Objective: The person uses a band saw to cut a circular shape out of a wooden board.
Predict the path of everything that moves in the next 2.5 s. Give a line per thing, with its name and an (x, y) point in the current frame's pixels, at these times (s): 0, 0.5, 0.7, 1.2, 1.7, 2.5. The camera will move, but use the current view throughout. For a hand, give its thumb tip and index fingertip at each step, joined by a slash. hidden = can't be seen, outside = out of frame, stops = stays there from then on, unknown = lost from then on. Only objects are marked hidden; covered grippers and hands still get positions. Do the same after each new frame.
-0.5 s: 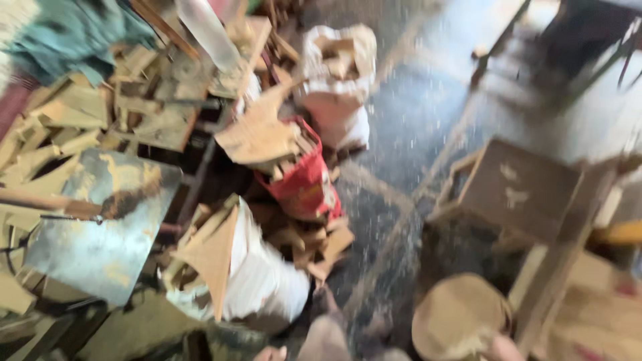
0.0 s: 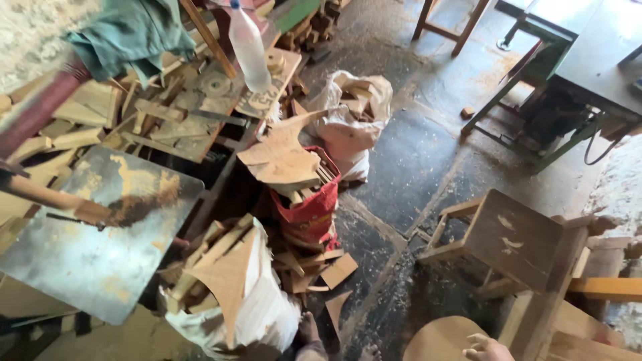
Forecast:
left hand: (301, 347)/(292, 355) (287, 314)/(281, 309) (265, 294)/(259, 288) (259, 297)/(248, 281) (254, 286)/(238, 268) (310, 349)/(314, 347)
right hand: (459, 336)/(462, 329) (419, 342)/(409, 337) (424, 329)/(421, 319) outside (476, 321)/(479, 311) (427, 214)/(414, 205)

